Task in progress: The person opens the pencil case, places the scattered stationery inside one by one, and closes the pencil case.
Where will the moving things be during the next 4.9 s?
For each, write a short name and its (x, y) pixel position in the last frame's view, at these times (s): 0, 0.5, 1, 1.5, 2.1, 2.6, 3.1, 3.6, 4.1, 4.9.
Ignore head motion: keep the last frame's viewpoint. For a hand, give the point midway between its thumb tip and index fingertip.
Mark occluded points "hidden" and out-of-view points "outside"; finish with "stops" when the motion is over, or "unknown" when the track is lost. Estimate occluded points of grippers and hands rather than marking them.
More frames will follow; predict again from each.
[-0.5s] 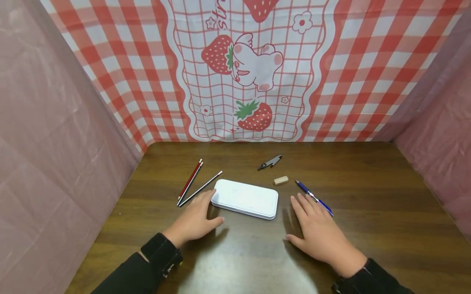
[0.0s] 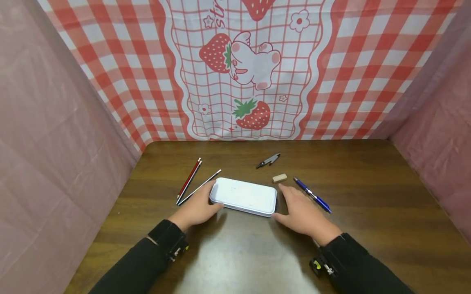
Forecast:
left hand: (224, 190) (224, 188) (224, 185) (223, 194) (230, 198) (231, 199) stops
right hand: (280, 199) (270, 199) (271, 193) (274, 193) (277, 196) (266, 201) (255, 212) (253, 213) (248, 208) (273, 200)

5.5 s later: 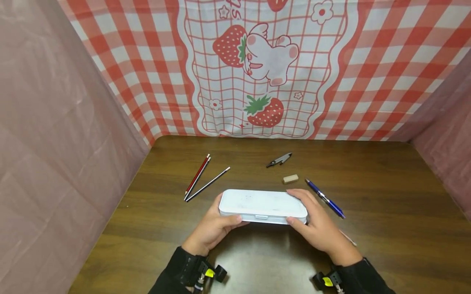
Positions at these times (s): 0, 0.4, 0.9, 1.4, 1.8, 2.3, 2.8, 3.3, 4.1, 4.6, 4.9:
left hand: (243, 204) (244, 204) (243, 204) (241, 208) (242, 213) (241, 218) (241, 222) stops
right hand: (290, 203) (293, 202) (294, 201) (298, 200) (308, 199) (303, 190) (302, 186) (295, 189) (289, 200) stops

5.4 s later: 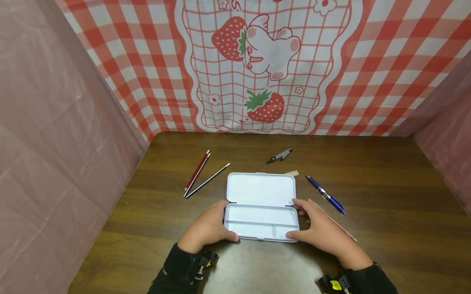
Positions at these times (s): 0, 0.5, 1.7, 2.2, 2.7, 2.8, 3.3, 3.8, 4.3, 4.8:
black and white pencil: (208, 180) (208, 180) (208, 180) (208, 180) (210, 183) (210, 183) (210, 183) (214, 177) (235, 186) (254, 199)
left hand: (239, 220) (240, 219) (223, 193) (211, 184) (211, 186) (210, 185) (208, 186) (214, 180) (233, 189) (250, 202)

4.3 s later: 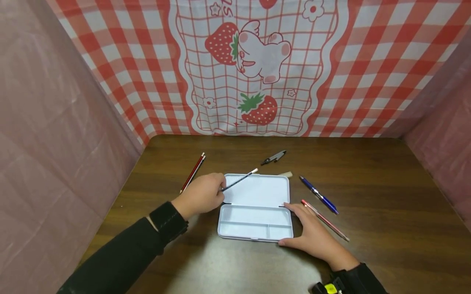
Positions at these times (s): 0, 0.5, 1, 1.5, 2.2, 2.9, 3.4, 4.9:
black and white pencil: (229, 187) (247, 199) (254, 215) (256, 220) hidden hidden hidden hidden
left hand: (227, 190) (244, 202) (250, 216) (254, 219) (252, 222) (254, 222) (251, 214) (200, 173)

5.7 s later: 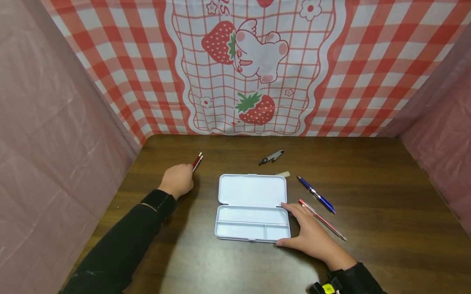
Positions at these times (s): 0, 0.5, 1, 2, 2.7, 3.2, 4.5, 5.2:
black and white pencil: (194, 170) (195, 172) (201, 173) (230, 184) (240, 198) (247, 207) (253, 219) (254, 220)
left hand: (194, 177) (195, 179) (203, 177) (232, 187) (243, 198) (246, 207) (253, 217) (255, 220)

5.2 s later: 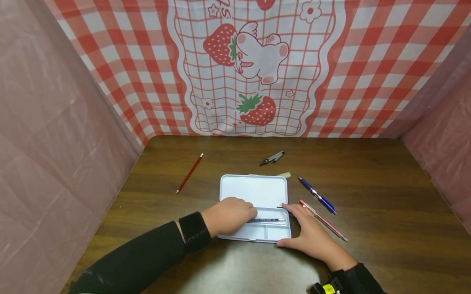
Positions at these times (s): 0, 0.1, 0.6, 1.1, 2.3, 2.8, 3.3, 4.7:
red pencil: (190, 173) (190, 173) (190, 173) (190, 173) (190, 173) (191, 173) (191, 173) (201, 174)
left hand: (255, 220) (255, 220) (255, 219) (236, 192) (195, 164) (194, 172) (194, 177) (203, 177)

